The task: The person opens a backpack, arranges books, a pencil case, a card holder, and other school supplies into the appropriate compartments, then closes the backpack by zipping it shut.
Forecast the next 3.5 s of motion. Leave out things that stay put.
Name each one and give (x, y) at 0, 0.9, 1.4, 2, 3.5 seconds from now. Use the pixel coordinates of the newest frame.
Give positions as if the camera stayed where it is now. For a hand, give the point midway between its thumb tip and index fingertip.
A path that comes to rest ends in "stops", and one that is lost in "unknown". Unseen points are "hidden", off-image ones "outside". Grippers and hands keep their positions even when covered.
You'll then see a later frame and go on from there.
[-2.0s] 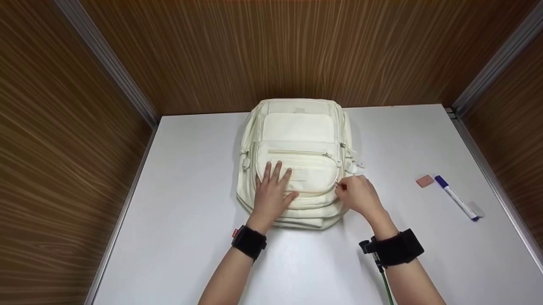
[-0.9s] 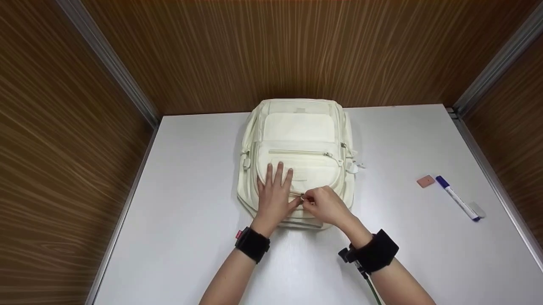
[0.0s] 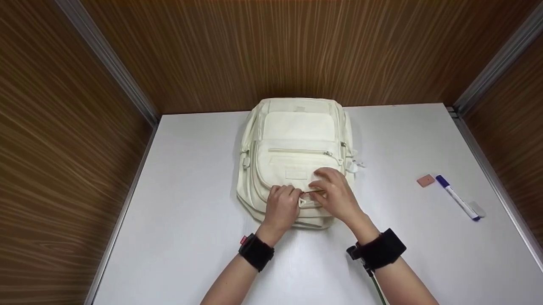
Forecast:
left hand: (303, 191) (288, 194) (273, 191) (260, 180) (257, 146)

